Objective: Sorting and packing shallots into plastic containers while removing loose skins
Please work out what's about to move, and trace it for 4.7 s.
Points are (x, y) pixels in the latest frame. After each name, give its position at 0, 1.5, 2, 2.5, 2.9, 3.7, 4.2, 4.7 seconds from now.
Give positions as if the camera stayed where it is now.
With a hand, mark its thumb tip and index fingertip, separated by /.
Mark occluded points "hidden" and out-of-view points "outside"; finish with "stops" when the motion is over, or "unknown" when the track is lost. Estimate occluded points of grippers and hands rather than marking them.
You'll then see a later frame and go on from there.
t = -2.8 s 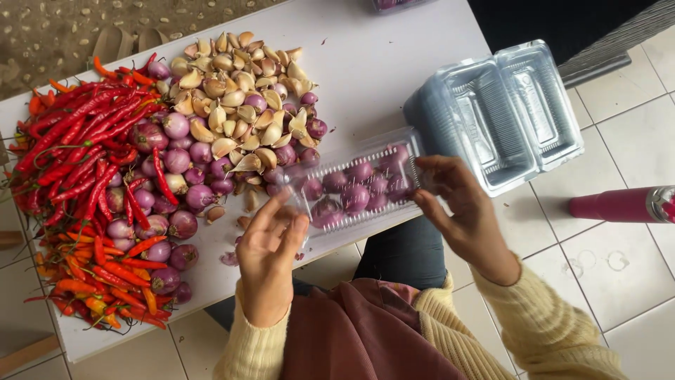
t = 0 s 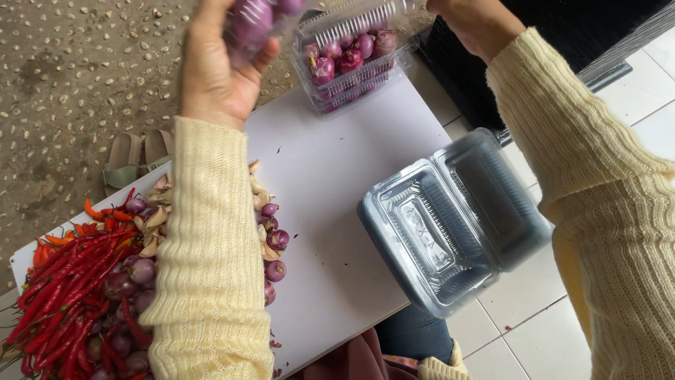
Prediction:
clear plastic box filled with shallots: (258, 19) (353, 30) (350, 33) (350, 33) (350, 33) hidden hidden hidden
left hand: outside outside/(286, 13) outside/(274, 5) (259, 21)/(249, 15) outside/(288, 339) outside outside outside
right hand: (428, 9)/outside outside unknown

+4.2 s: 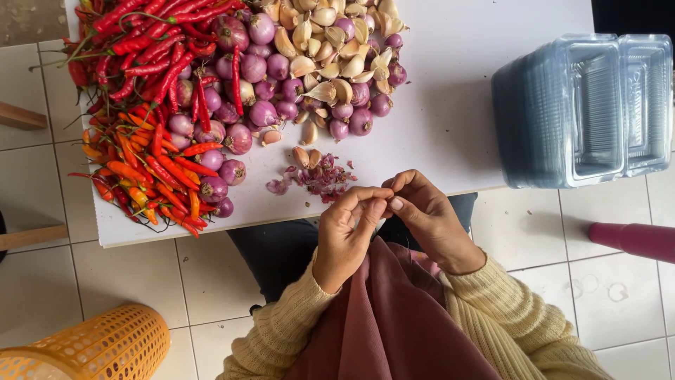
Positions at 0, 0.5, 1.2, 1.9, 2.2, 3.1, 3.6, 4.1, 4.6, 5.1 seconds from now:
open clear plastic clamshell container: (619, 106) (619, 106) (619, 106) (613, 107) (611, 106) (477, 70) (418, 95) (393, 129) (393, 129) (388, 133)
left hand: (381, 199)/(390, 192) (355, 189)/(359, 194) (511, 158)/(518, 152) (597, 130)/(588, 134) (592, 131)/(578, 139) (433, 148)/(435, 150) (392, 191)/(394, 195) (356, 197)/(358, 208) (353, 197)/(349, 206) (354, 197)/(350, 205)
right hand: (393, 201)/(395, 188) (475, 173)/(494, 161) (563, 152)/(583, 134) (596, 150)/(616, 126) (624, 150)/(639, 125) (505, 163)/(505, 160) (444, 180)/(442, 170) (431, 194)/(419, 188) (420, 205)/(415, 189) (417, 204)/(412, 187)

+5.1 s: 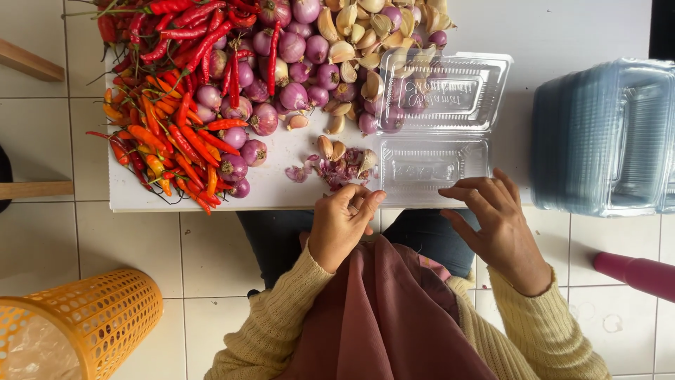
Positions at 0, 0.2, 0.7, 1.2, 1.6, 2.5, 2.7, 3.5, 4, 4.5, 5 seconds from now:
open clear plastic clamshell container: (437, 134) (461, 131) (461, 131) (461, 131) (461, 131) (445, 143) (444, 144) (440, 145) (440, 149) (448, 142) (445, 143)
pale garlic clove: (368, 160) (368, 160) (371, 155) (411, 178) (439, 174) (398, 167) (398, 168) hidden hidden (406, 167) (406, 167)
tan garlic clove: (325, 147) (325, 147) (325, 147) (325, 147) (325, 147) (325, 147) (325, 147) hidden hidden (413, 190) (402, 181)
left hand: (380, 194)/(373, 201) (372, 182)/(362, 186) (370, 164)/(370, 142) (410, 189)/(417, 160) (415, 197)/(394, 164) (381, 194)/(374, 163) (383, 196)/(375, 164) (383, 205)/(378, 193) (381, 203)/(378, 185) (388, 194)/(379, 167) (388, 194)/(383, 170)
right hand: (442, 210)/(442, 192) (443, 197)/(440, 180) (455, 192)/(454, 173) (424, 198)/(427, 168) (426, 181)/(440, 163) (398, 175)/(403, 168) (399, 177)/(404, 168) (321, 146)/(322, 138) (340, 139)/(327, 131) (415, 194)/(409, 185) (406, 190)/(407, 181)

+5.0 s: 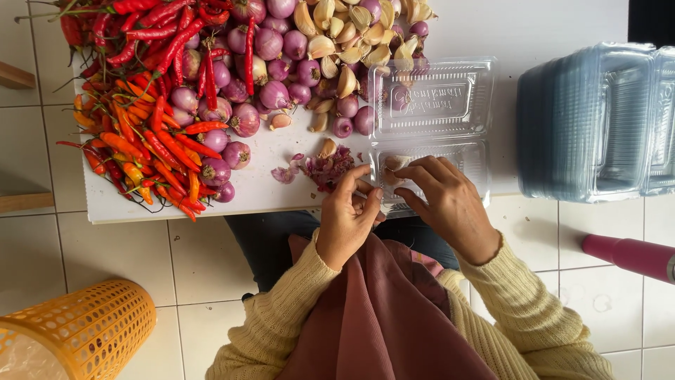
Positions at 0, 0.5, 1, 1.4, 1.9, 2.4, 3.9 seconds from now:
pinkish garlic clove: (281, 120) (281, 120) (316, 131) (348, 141) (392, 155) (393, 193) (394, 191)
left hand: (378, 192)/(371, 167) (377, 193)/(370, 172) (372, 199)/(370, 192) (369, 201)/(368, 192) (376, 193)/(369, 167) stops
right hand: (395, 187)/(396, 178) (363, 161)/(363, 156) (283, 130)/(282, 129) (289, 126)/(288, 128) (395, 162)/(403, 139) (401, 188)/(398, 186) (346, 83)/(329, 69)

